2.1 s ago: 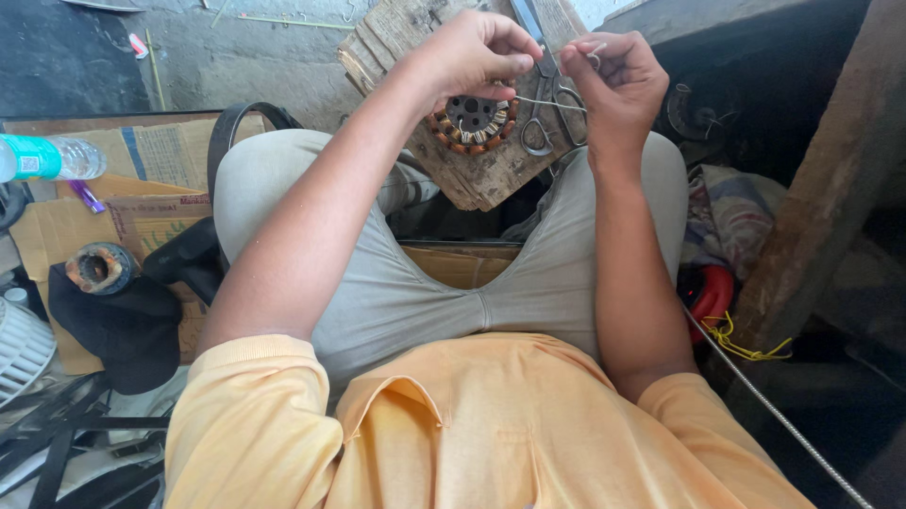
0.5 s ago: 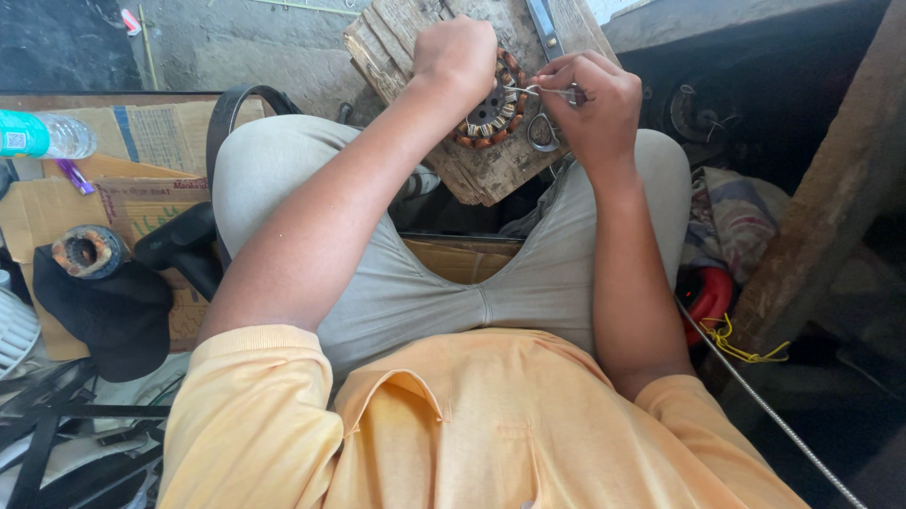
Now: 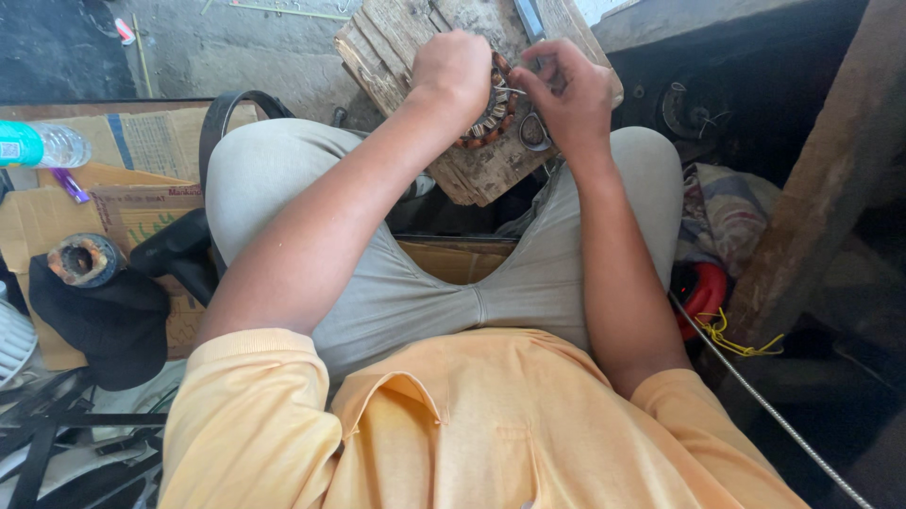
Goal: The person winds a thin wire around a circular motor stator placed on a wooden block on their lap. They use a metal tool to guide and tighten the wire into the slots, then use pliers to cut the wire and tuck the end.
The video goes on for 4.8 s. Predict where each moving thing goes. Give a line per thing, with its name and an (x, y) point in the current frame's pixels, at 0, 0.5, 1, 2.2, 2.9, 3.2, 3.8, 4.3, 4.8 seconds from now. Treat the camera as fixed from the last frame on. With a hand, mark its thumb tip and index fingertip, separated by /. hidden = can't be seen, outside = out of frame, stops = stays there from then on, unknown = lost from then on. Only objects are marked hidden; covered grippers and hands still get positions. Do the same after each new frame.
white binding thread: (515, 91) (487, 105) (444, 150) (609, 108) (534, 114) (535, 116) (543, 114) (549, 120) (540, 116)
thin copper wire needle: hidden (447, 180) (364, 244) (558, 36) hidden hidden (537, 55) (540, 44) hidden
left hand: (466, 74)/(466, 70) (400, 183)/(409, 175) (307, 260)/(319, 263) (508, 28)/(510, 9) (526, 61)/(518, 59) (524, 68)/(518, 63) (527, 52)/(523, 57) (522, 26)/(520, 31) (496, 51)/(487, 47)
right hand: (518, 70)/(532, 56) (553, 61)/(535, 49) (517, 86)/(506, 68) (644, 49)/(658, 49) (525, 72)/(543, 57) (530, 70)/(543, 66) (548, 55)/(563, 61) (555, 60)/(575, 59) (546, 71)/(554, 66)

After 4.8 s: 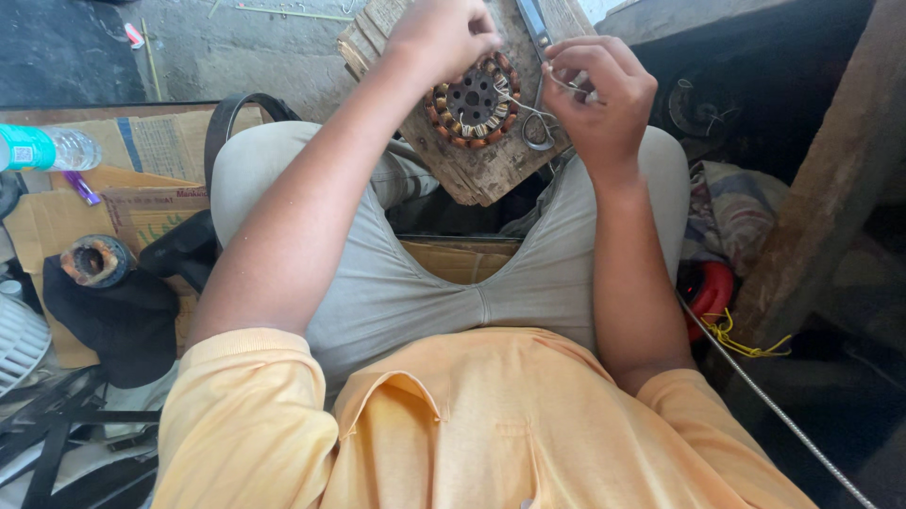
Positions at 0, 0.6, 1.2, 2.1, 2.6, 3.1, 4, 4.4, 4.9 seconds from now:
white binding thread: (541, 112) (531, 89) (521, 97) (538, 111) (520, 99) (511, 99) (516, 115) (505, 111) (529, 104)
left hand: (498, 49)/(489, 44) (475, 72)/(474, 66) (489, 74)/(484, 60) (515, 59)/(517, 46) (479, 56)/(479, 52) (482, 69)/(481, 72) (483, 73)/(478, 82) (483, 77)/(471, 84) (486, 74)/(471, 80)
right hand: (547, 66)/(555, 62) (524, 83)/(532, 77) (521, 90)/(526, 89) (546, 64)/(554, 66) (525, 95)/(532, 91) (519, 99)/(524, 99) (513, 111)/(518, 108) (504, 120)/(508, 117) (537, 69)/(543, 69)

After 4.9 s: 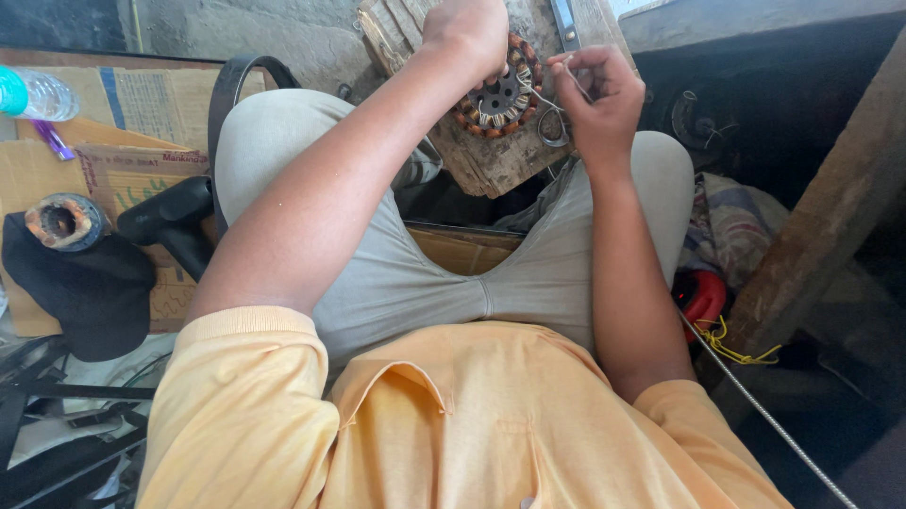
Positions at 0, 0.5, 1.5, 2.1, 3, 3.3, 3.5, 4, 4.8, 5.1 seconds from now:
white binding thread: (549, 102) (552, 104) (551, 76) (531, 84) (474, 53) (458, 52) (448, 63) (443, 78) (629, 91) (593, 85)
thin copper wire needle: hidden hidden hidden hidden (400, 34) (364, 27) (333, 50) (316, 89) (614, 17) (604, 22)
left hand: (505, 66)/(490, 71) (509, 63)/(490, 66) (496, 64)/(494, 44) (475, 81)/(479, 74) (354, 52)/(378, 43) (316, 48)/(339, 38) (283, 68)/(314, 65) (264, 90)/(285, 97) (600, 33)/(583, 20) (579, 44)/(570, 31)
right hand: (562, 67)/(567, 67) (562, 56)/(570, 58) (530, 64)/(540, 62) (552, 68)/(553, 64) (526, 71)/(531, 59) (530, 67)/(536, 58) (533, 72)/(539, 63) (535, 69)/(535, 57) (740, 18)/(750, 17) (660, 31)/(672, 18)

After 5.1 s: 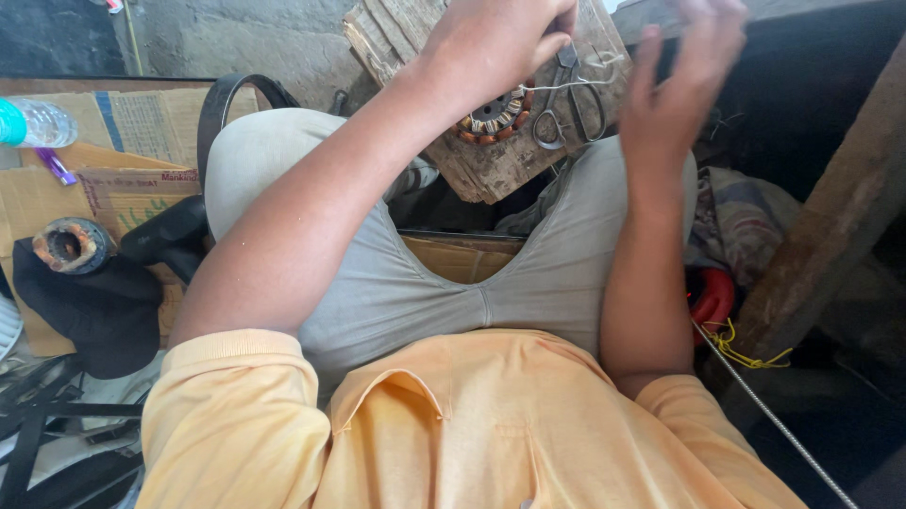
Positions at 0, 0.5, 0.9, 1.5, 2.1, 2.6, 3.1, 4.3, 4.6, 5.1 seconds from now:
white binding thread: (583, 82) (561, 88) (553, 88) (543, 88) (543, 89) (540, 87) (535, 86) (531, 85) (530, 85) (538, 87)
left hand: (567, 41)/(557, 28) (558, 34)/(546, 28) (536, 31)/(529, 27) (507, 50)/(510, 52) (511, 54)/(513, 61) (500, 37)/(503, 40) (482, 44)/(488, 35) (498, 39)/(497, 37) (495, 43)/(494, 42) (491, 48)/(488, 40)
right hand: (648, 25)/(659, 11) (586, 30)/(593, 21) (574, 42)/(578, 41) (575, 62)/(578, 55) (560, 63)/(572, 59) (548, 68)/(562, 68) (542, 77)/(559, 86) (543, 81)/(557, 92) (539, 81)/(554, 93) (537, 83)/(551, 85)

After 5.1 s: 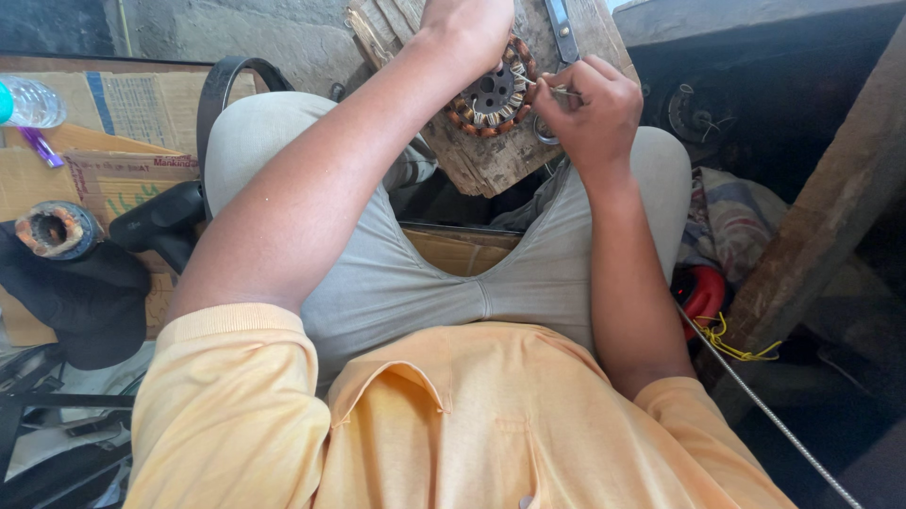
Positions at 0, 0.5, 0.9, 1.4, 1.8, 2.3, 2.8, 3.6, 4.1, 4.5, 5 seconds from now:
white binding thread: (541, 86) (549, 67) (554, 67) (552, 66) (492, 71) (443, 99) (444, 115) (650, 73) (645, 87) (637, 79) (585, 107)
thin copper wire needle: hidden hidden hidden hidden (426, 71) (320, 142) (308, 185) hidden hidden hidden hidden
left hand: (491, 47)/(489, 39) (505, 48)/(504, 39) (510, 67)/(510, 52) (499, 62)/(502, 58) (398, 77)/(388, 78) (286, 164)/(301, 163) (262, 201)/(298, 205) (555, 135)/(541, 14) (514, 109)/(538, 71) (535, 70)/(538, 68) (529, 73)/(524, 63)
right hand: (540, 83)/(554, 85) (532, 60)/(542, 57) (530, 61)/(540, 55) (525, 62)/(539, 52) (587, 46)/(566, 31) (532, 65)/(533, 52) (537, 66)/(535, 53) outside outside (771, 5)/outside (626, 57)/(638, 39)

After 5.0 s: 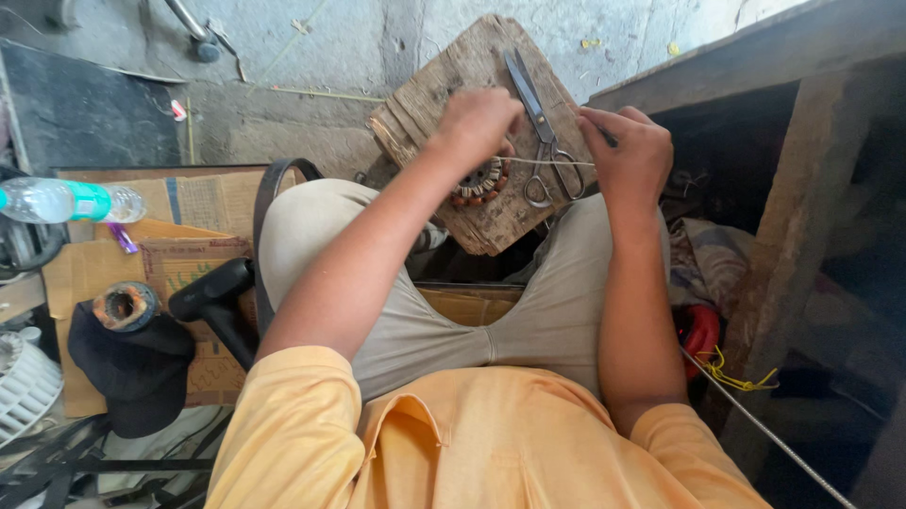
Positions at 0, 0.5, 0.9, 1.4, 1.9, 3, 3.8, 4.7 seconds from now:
white binding thread: (552, 161) (515, 155) (518, 152) (533, 158) (541, 161) (548, 163) (547, 161) (524, 149)
thin copper wire needle: hidden hidden hidden (522, 127) (545, 110) (555, 103) (556, 101) hidden
left hand: (511, 138)/(506, 131) (487, 119)/(484, 131) (501, 125)/(500, 136) (509, 132)/(511, 129) (534, 103)/(531, 108) (538, 98)/(531, 95) (541, 104)/(536, 96) (500, 103)/(498, 94)
right hand: (579, 121)/(587, 107) (525, 144)/(528, 137) (529, 141)/(532, 131) (540, 137)/(543, 122) (555, 117)/(558, 104) (568, 107)/(568, 112) (573, 106)/(572, 114) (540, 122)/(547, 120)

